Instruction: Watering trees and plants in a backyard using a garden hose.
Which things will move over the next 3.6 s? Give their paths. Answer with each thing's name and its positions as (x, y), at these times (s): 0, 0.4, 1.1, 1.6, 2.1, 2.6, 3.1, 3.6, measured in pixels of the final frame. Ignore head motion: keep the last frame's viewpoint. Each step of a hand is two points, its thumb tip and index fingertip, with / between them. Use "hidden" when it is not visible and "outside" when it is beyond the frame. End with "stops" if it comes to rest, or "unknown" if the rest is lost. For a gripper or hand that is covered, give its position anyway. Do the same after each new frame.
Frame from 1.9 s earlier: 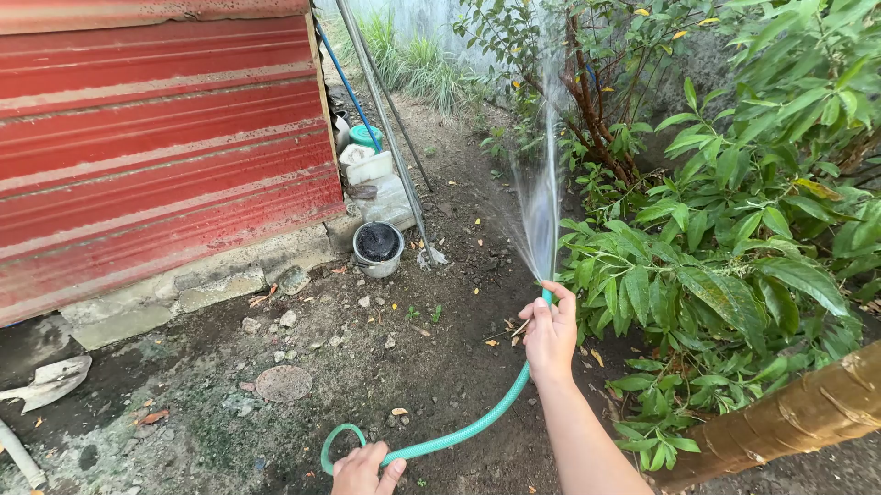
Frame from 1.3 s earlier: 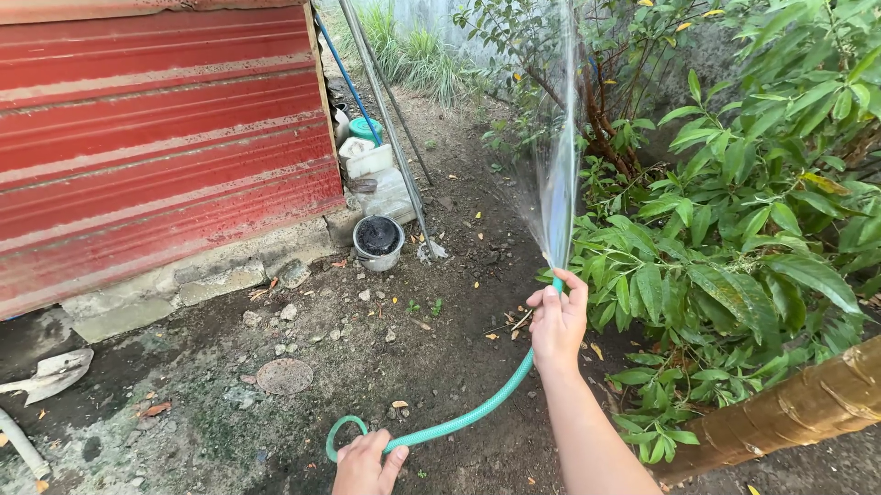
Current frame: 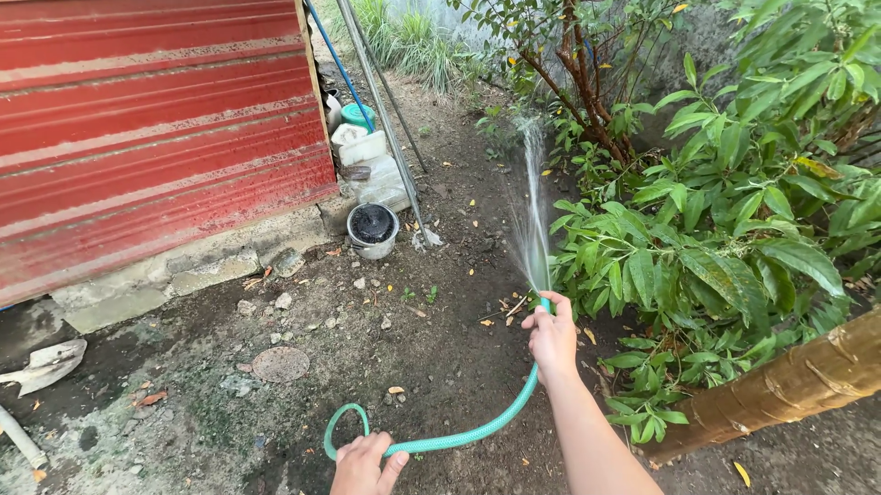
green garden hose: (489, 428) (488, 414) (507, 407) (502, 397) (502, 394) (502, 393) (496, 397) (488, 396)
left hand: (405, 453)/(387, 457) (406, 445)/(389, 451) (418, 434)/(401, 436) (415, 431)/(402, 435) (418, 428)/(406, 429) (416, 423)/(403, 429) (409, 423)/(397, 430) (405, 416)/(395, 417)
right hand: (540, 311)/(539, 296) (568, 302)/(570, 286) (602, 308)/(608, 294) (596, 292)/(604, 277) (581, 287)/(589, 269) (598, 291)/(607, 275) (590, 298)/(599, 283) (599, 310)/(611, 294)

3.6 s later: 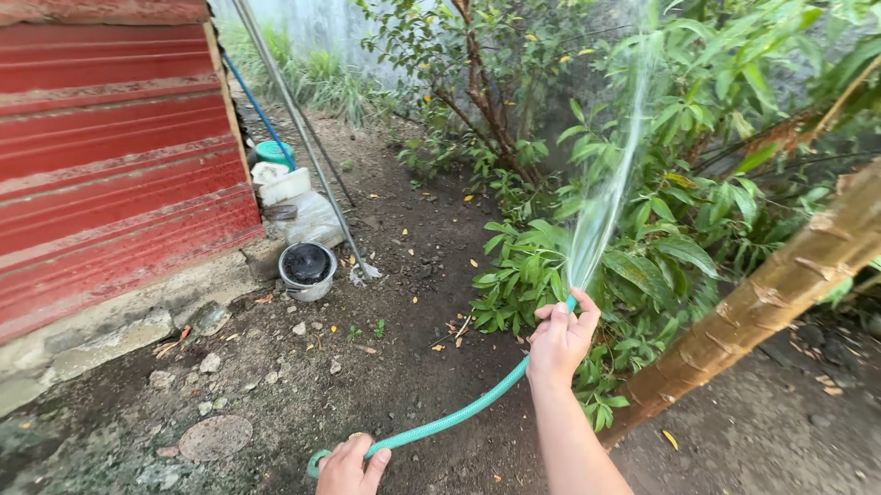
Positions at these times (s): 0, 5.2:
green garden hose: (471, 408) (374, 464)
right hand: (563, 308)/(571, 292) (394, 314)/(390, 296)

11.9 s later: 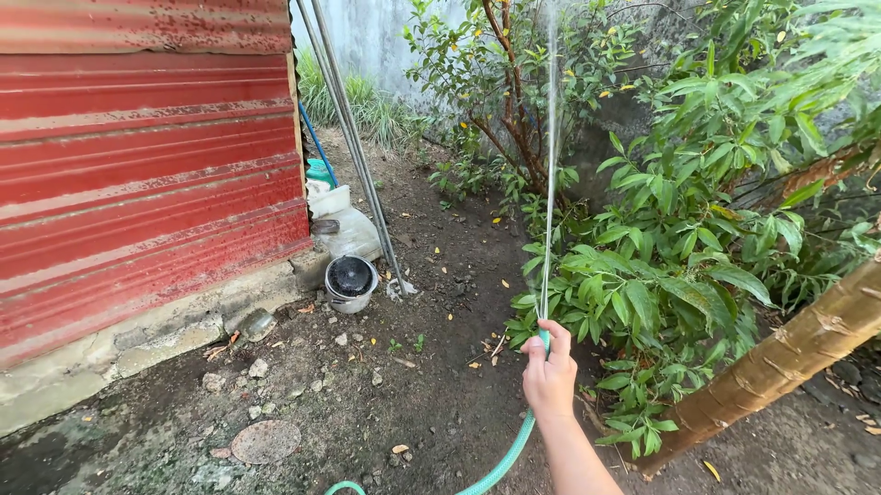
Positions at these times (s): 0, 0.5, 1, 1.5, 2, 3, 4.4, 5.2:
green garden hose: (507, 462) outside outside outside outside outside outside outside
right hand: (537, 341)/(539, 325) (538, 356)/(537, 342) (559, 372)/(560, 360) (557, 366)/(558, 353) (554, 360)/(557, 347) (557, 365)/(559, 352) (568, 372)/(571, 358) (571, 374)/(573, 362)

